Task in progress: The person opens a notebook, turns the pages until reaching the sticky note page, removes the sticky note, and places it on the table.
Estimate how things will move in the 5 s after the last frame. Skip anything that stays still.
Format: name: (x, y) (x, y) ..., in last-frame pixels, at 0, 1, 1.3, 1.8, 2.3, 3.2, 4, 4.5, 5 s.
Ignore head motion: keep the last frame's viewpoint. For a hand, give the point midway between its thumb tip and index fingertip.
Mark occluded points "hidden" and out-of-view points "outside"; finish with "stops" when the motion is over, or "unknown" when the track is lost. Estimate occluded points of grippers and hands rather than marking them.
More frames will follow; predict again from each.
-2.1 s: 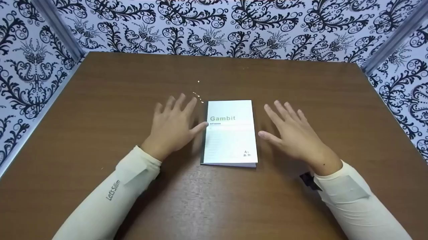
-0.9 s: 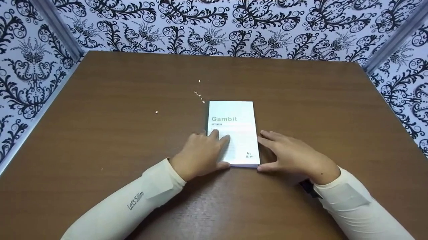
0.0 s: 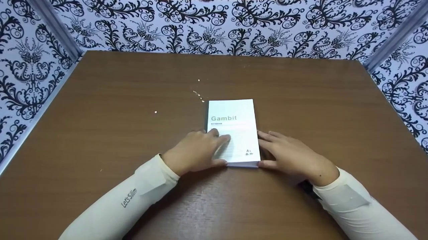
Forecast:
white Gambit notebook: (232, 132) (233, 128) (232, 126) (233, 126) (233, 128) (234, 131) (228, 129) (217, 128) (211, 128)
left hand: (228, 154) (236, 144) (237, 143) (241, 138) (241, 137) (229, 130) (213, 124) (201, 121) (192, 122)

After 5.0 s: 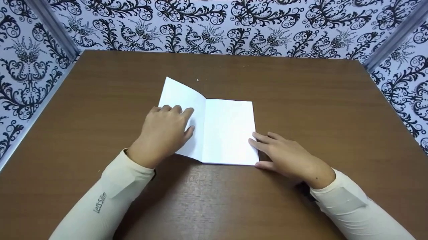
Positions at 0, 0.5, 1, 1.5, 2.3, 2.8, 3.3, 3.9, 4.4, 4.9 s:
left hand: (190, 122) (197, 131) (206, 141) (209, 151) (214, 151) (218, 151) stops

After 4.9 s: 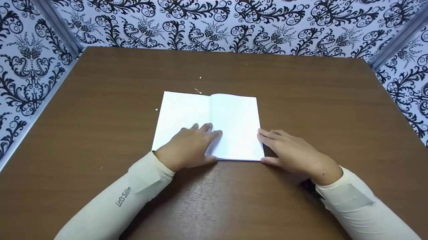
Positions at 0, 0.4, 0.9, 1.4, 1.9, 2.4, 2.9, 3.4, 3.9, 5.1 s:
left hand: (219, 147) (219, 147) (220, 146) (226, 145) (229, 144) (233, 142) (235, 140) (232, 136) (220, 128) (182, 122)

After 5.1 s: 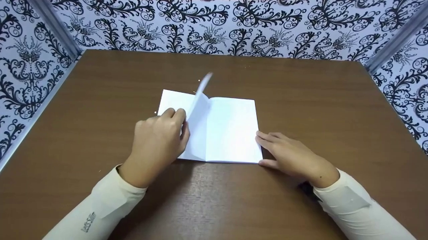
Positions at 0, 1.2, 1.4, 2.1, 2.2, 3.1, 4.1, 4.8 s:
left hand: (181, 125) (156, 137) (155, 137) (155, 138) (161, 134) (220, 139) (228, 150) (226, 149)

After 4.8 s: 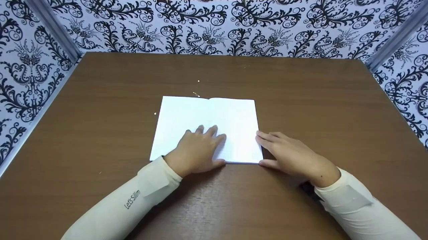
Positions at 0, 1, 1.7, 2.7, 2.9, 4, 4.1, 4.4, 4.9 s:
left hand: (226, 150) (224, 149) (220, 153) (221, 148) (223, 147) (221, 126) (218, 123) (210, 122) (190, 123)

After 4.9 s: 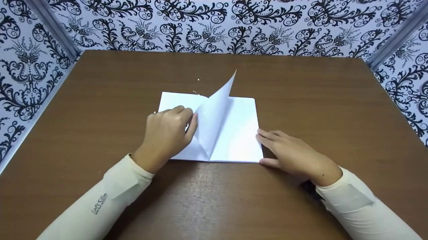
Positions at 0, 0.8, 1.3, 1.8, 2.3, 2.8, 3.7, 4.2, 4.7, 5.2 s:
left hand: (190, 122) (170, 133) (165, 138) (157, 144) (154, 148) (155, 151) (156, 155) (169, 143) (188, 140) (208, 138)

